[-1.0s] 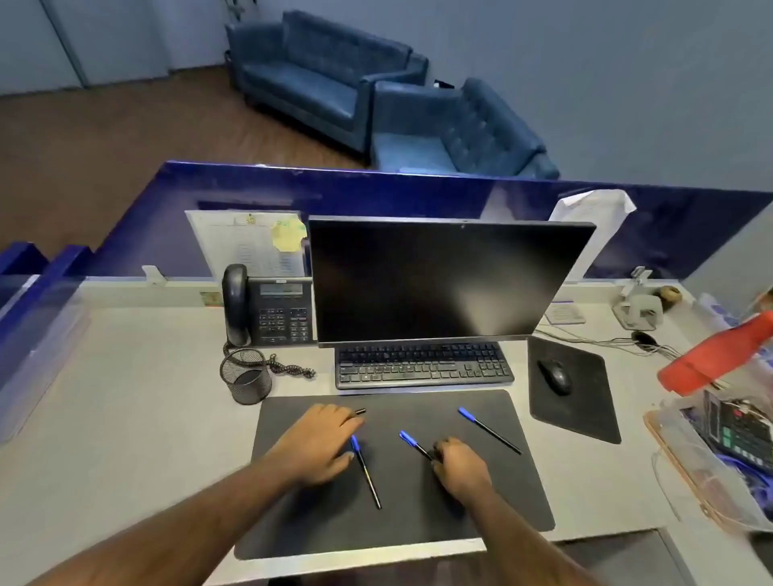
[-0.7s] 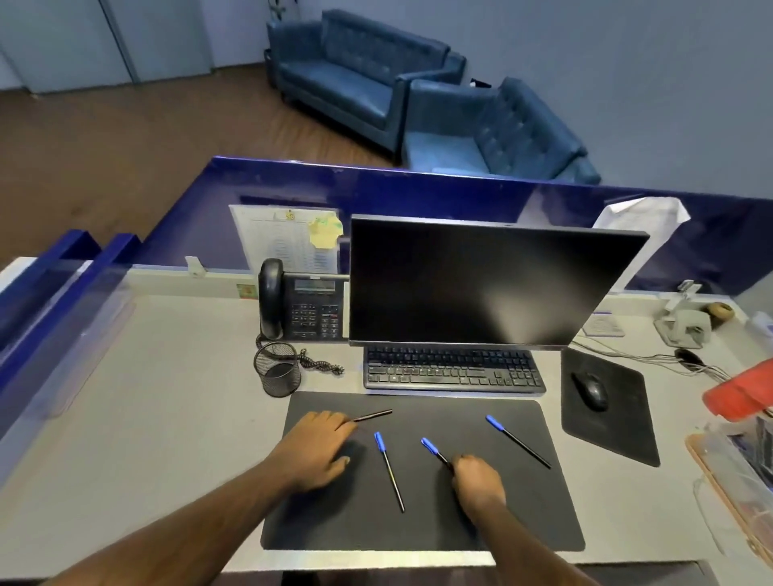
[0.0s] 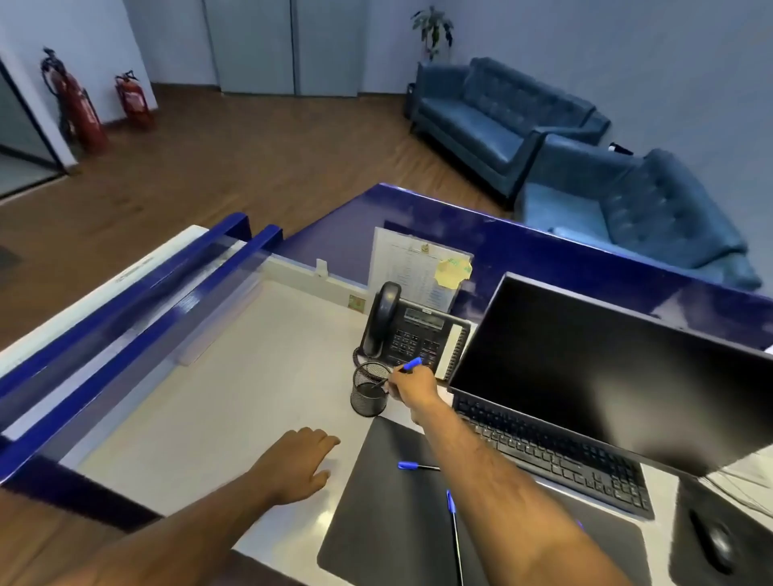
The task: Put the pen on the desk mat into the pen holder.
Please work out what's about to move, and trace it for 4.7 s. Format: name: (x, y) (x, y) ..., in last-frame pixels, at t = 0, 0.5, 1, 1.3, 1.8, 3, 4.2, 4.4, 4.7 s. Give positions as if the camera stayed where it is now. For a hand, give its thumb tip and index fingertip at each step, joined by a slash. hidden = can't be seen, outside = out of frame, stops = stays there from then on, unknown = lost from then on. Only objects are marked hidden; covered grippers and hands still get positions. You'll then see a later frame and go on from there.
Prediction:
black pen with blue cap: (455, 538) (455, 538) (454, 539) (438, 501) (369, 366) (379, 377) stops
black pen with blue cap: (428, 468) (428, 468) (428, 468) (428, 468) (428, 468) (432, 482) (415, 455) (375, 381) (357, 378)
left hand: (331, 470)/(338, 438) (425, 506)/(409, 498) (459, 550)/(451, 556) (439, 513)/(433, 507) (374, 376)/(369, 377) (404, 482)/(413, 473) (392, 475)/(380, 480) (354, 397)/(350, 404) (338, 367)/(338, 370)
right hand: (394, 385)/(393, 384) (492, 475)/(491, 482) outside outside outside outside (565, 574)/(566, 581) (567, 563)/(577, 576) (558, 556)/(565, 565)

